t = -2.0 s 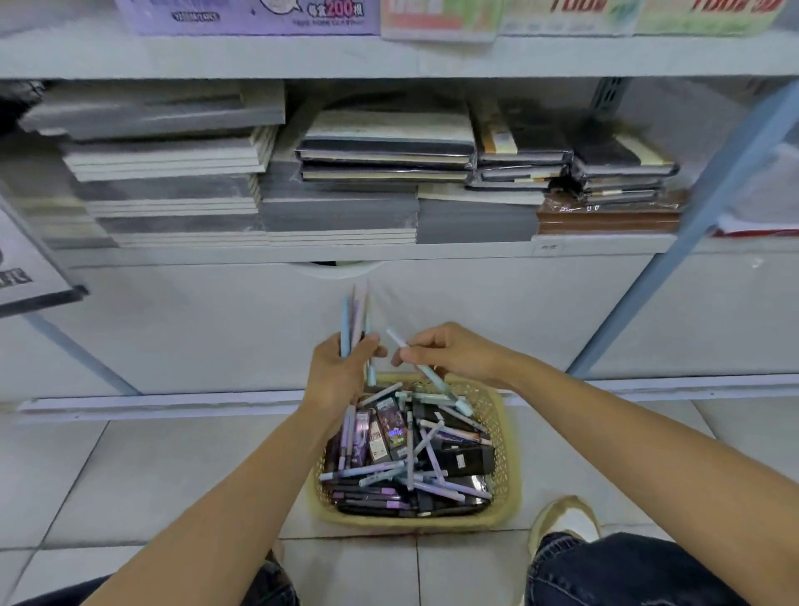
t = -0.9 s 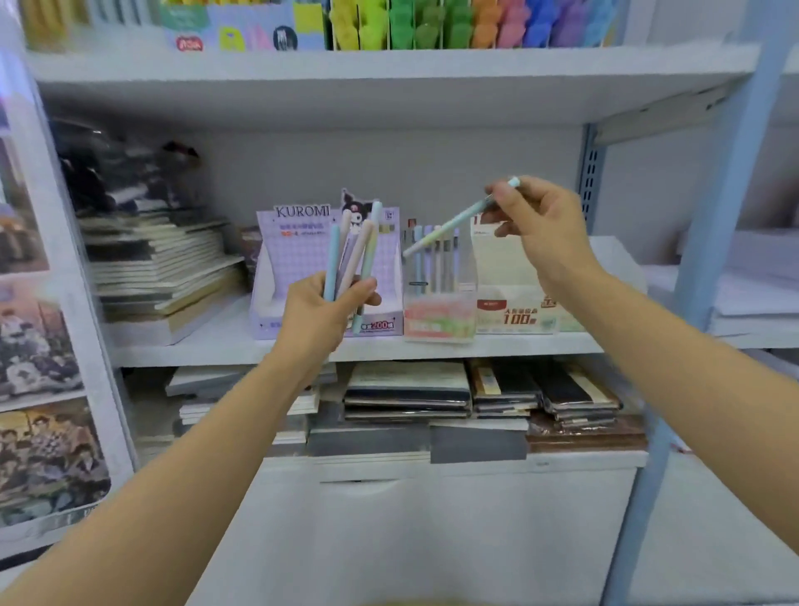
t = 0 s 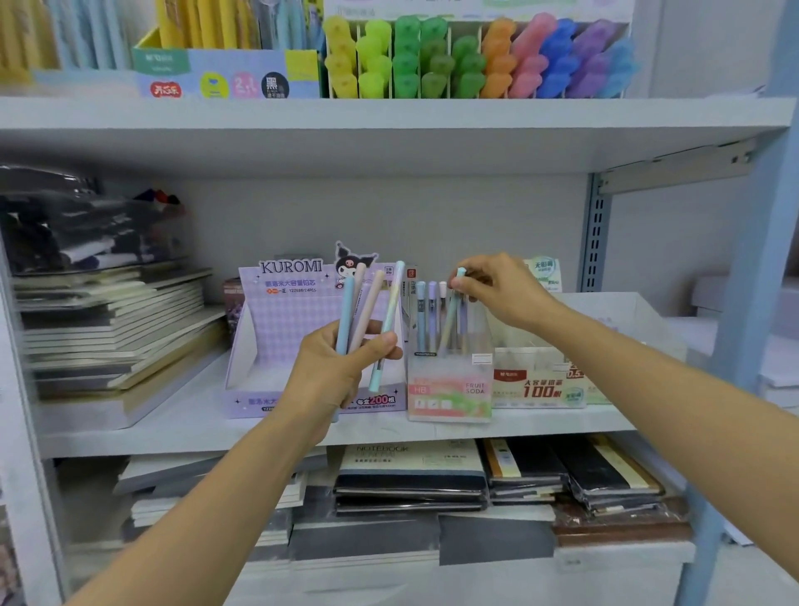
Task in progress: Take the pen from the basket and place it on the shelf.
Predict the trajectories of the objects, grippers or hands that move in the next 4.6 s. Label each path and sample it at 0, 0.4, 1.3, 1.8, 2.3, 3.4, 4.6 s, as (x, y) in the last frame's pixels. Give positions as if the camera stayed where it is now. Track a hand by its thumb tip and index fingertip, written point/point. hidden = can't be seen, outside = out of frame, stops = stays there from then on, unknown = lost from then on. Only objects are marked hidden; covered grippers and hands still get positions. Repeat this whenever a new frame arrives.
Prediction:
mint green gradient pen: (387, 325) (400, 325) (430, 313) (452, 377) (490, 270) (458, 317) (475, 329)
pale pink pen: (367, 312) (376, 315) (337, 304) (384, 297) (373, 311) (377, 354) (318, 331)
pale pink pen: (356, 304) (364, 304) (326, 299) (371, 289) (368, 308) (369, 338) (303, 323)
light blue pen: (345, 321) (350, 325) (327, 332) (364, 311) (359, 334) (359, 357) (300, 345)
left hand: (390, 330)/(381, 333) (398, 330)/(388, 341) (381, 318)/(374, 314) (423, 321)/(406, 310) (382, 321)/(385, 330) (387, 334)/(408, 337) (359, 330)/(360, 338)
right hand: (451, 279)/(453, 289) (446, 281)/(451, 268) (478, 323)/(467, 306) (434, 335)/(419, 305) (504, 244)/(515, 225) (457, 288)/(461, 274) (458, 374)/(471, 368)

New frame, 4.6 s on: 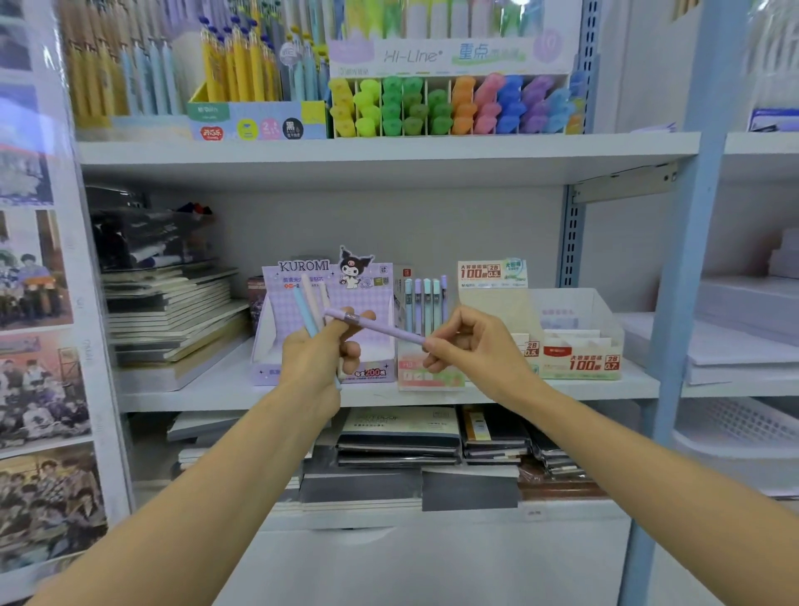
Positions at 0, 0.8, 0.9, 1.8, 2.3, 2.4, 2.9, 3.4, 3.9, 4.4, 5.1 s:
purple pen: (381, 327) (420, 309) (450, 277) (447, 305) (437, 309) stops
pale pink pen: (323, 312) (383, 291) (379, 283) (391, 319) (395, 325) (398, 330) (390, 313) (395, 345) (428, 277) (417, 306) (407, 307)
pale pink pen: (312, 306) (374, 285) (370, 278) (383, 313) (389, 316) (394, 318) (333, 296) (360, 298) (356, 309) (363, 323) (374, 329)
light blue pen: (310, 322) (361, 299) (358, 294) (367, 334) (368, 340) (373, 342) (321, 320) (347, 315) (342, 325) (347, 337) (348, 338)
left hand: (353, 312)/(355, 318) (398, 296)/(401, 305) (385, 283)/(400, 299) (387, 312)/(407, 316) (391, 317)/(409, 324) (397, 320)/(415, 326) (364, 314)/(362, 304) (394, 316)/(381, 313) (353, 312)/(374, 309) (363, 321)/(382, 315) (375, 330)/(385, 329)
right hand: (427, 345)/(437, 342) (436, 265)/(434, 265) (475, 234)/(473, 237) (452, 273)/(452, 266) (435, 252)/(431, 262) (416, 269)/(413, 282) (435, 328)/(433, 330) (409, 285)/(405, 292) (449, 232)/(446, 237) (419, 271)/(416, 276) (392, 283)/(389, 282)

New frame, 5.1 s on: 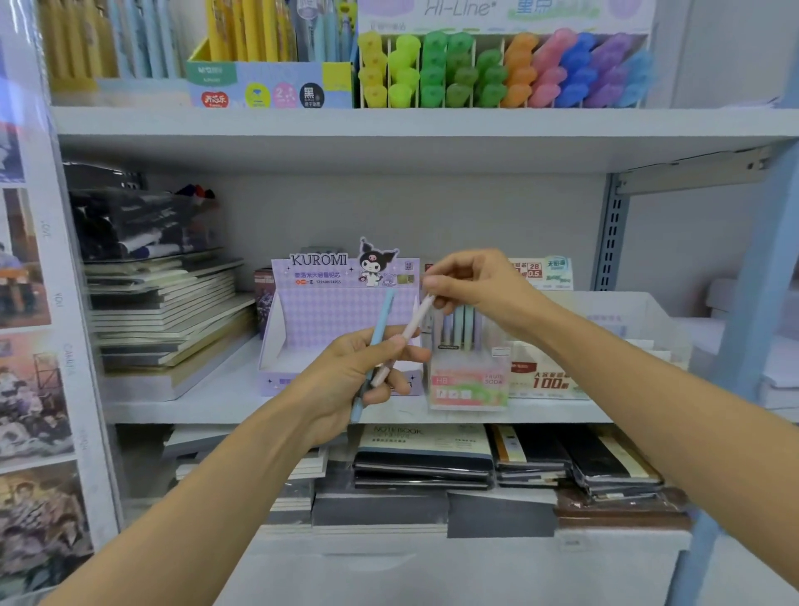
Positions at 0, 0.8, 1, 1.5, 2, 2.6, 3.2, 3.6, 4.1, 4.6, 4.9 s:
pale pink pen: (403, 339) (430, 346) (424, 304) (454, 309) (450, 316) (449, 309) stops
light blue pen: (373, 350) (379, 313) (384, 303) (389, 321) (403, 331) (425, 312) (451, 333) (485, 288) (466, 313) (475, 329) (475, 329)
left hand: (407, 342)/(416, 339) (432, 325)/(430, 317) (415, 303)/(417, 310) (391, 329)/(410, 322) (403, 338)/(419, 333) (411, 333)/(415, 315) (446, 305)/(457, 298) (443, 372)/(459, 332) (439, 378)/(458, 335) (442, 385)/(452, 338) (451, 532)/(443, 539)
right hand: (425, 284)/(421, 283) (428, 289)/(416, 286) (436, 262)/(432, 268) (462, 279)/(462, 278) (452, 292)/(452, 283) (475, 307)/(473, 300) (443, 283)/(428, 270) (504, 256)/(499, 258) (464, 285)/(467, 274) (468, 288)/(466, 287) (454, 496)/(471, 521)

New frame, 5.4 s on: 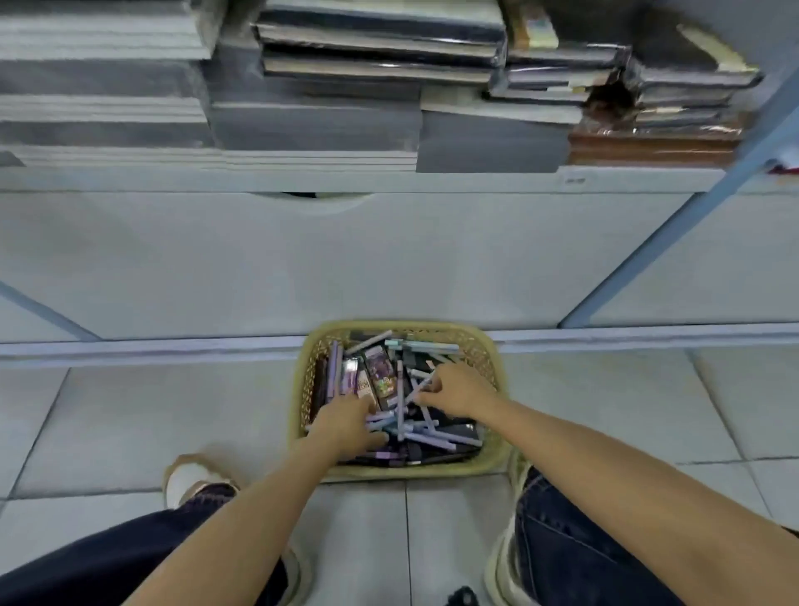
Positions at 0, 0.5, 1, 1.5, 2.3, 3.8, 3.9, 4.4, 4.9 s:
purple pen: hidden hidden hidden (425, 380) (405, 376) (380, 376) (378, 371) (394, 264) hidden
blue-lilac gradient pen: hidden hidden hidden hidden hidden (370, 348) (368, 345) (355, 235) hidden
blue-lilac gradient pen: hidden hidden hidden hidden hidden (356, 359) (355, 354) (334, 264) hidden
light blue pen: hidden hidden (351, 414) (354, 402) (370, 378) (344, 363) (344, 357) (319, 275) hidden
left hand: (388, 431)/(370, 412) (365, 403)/(364, 404) (371, 394)/(361, 411) (381, 387)/(374, 401) (401, 374)/(402, 391) (379, 365)/(377, 380) (378, 361)/(372, 378) (362, 264)/(375, 268) unknown
right hand: (412, 397)/(444, 407) (444, 371)/(441, 368) (420, 449)/(425, 428) (417, 405)/(431, 411) (392, 396)/(389, 402) (383, 371)/(382, 375) (392, 340)/(389, 346) (408, 220)/(410, 222) unknown

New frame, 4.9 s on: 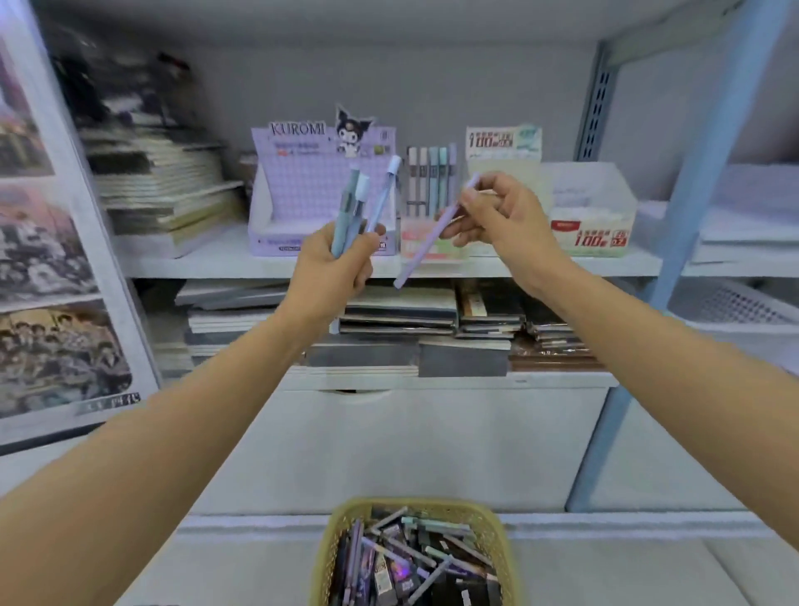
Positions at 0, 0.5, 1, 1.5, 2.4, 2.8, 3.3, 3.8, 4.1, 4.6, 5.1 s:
purple pen: (437, 231) (473, 150) (451, 169) (446, 180) (448, 165) (448, 165) (448, 165) hidden hidden hidden hidden
blue-lilac gradient pen: (380, 204) (387, 156) (412, 161) (411, 162) (484, 123) (464, 176) (456, 192) (448, 183) stops
grey pen with white cap: hidden hidden hidden hidden (391, 163) (397, 168) (403, 168) (411, 192) (413, 178) (416, 170) (426, 171)
blue-lilac gradient pen: (356, 216) (362, 163) (375, 154) (370, 157) (378, 152) (381, 173) (385, 174) (396, 170) (385, 174) (374, 182) (361, 193)
blue-lilac gradient pen: hidden (353, 237) hidden hidden (368, 227) (377, 230) (379, 228) (383, 230) (371, 230) (363, 236) (345, 239)
light blue pen: (343, 219) (352, 166) (366, 160) (359, 162) (369, 158) (373, 165) (379, 168) (390, 167) (382, 167) (372, 174) (346, 176)
left hand: (372, 234)/(384, 236) (381, 171)/(392, 180) (402, 173)/(402, 177) (398, 175)/(396, 183) (397, 162)/(413, 174) (400, 166)/(418, 175) (403, 166)/(425, 175) (416, 161)/(438, 180) (407, 163)/(423, 188) (396, 171)/(412, 186) (367, 184)/(386, 187)
right hand: (463, 194)/(459, 196) (496, 117)/(494, 120) (453, 143)/(460, 143) (445, 158)/(448, 155) (513, 75)/(516, 75) (467, 137)/(473, 133) (455, 151)/(460, 152) (424, 137)/(426, 137) (433, 125)/(432, 124) (437, 122)/(434, 116) (436, 140)/(436, 133)

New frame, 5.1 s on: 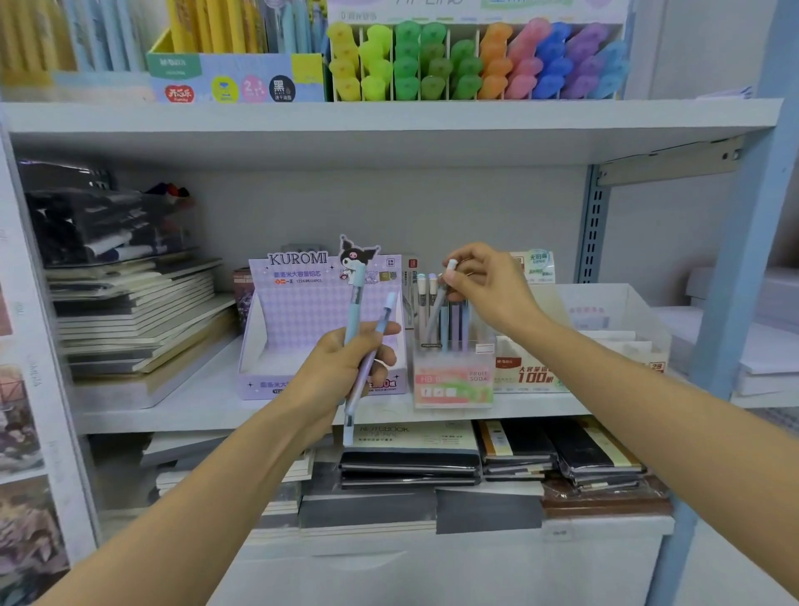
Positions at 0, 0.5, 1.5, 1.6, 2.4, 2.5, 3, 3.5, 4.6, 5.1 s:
grey pen with white cap: (438, 301) (424, 312) stops
blue-lilac gradient pen: (373, 349) (371, 339) (467, 283) (457, 294) (434, 311) stops
blue-lilac gradient pen: (352, 391) (345, 390) (384, 378) (382, 371) (385, 366) (386, 364) (430, 297) (426, 336) (457, 310) (447, 313)
light blue pen: (353, 319) (344, 320) (362, 334) (360, 331) (370, 342) (373, 341) (361, 321) (351, 293) (401, 316) (406, 323)
left hand: (377, 328)/(398, 328) (376, 321)/(387, 327) (390, 323)/(418, 334) (388, 313)/(418, 330) (400, 346)/(419, 342) (404, 343)/(423, 341) (396, 330)/(412, 342) (408, 307)/(409, 308) (411, 324)/(414, 327) (407, 335)/(420, 333)
right hand: (449, 274)/(448, 266) (425, 291)/(428, 281) (490, 241)/(481, 246) (478, 253)/(468, 256) (441, 293)/(436, 284) (439, 276)/(436, 270) (469, 262)/(460, 264) (453, 339)/(448, 343) (462, 276)/(463, 276) (446, 281)/(448, 275)

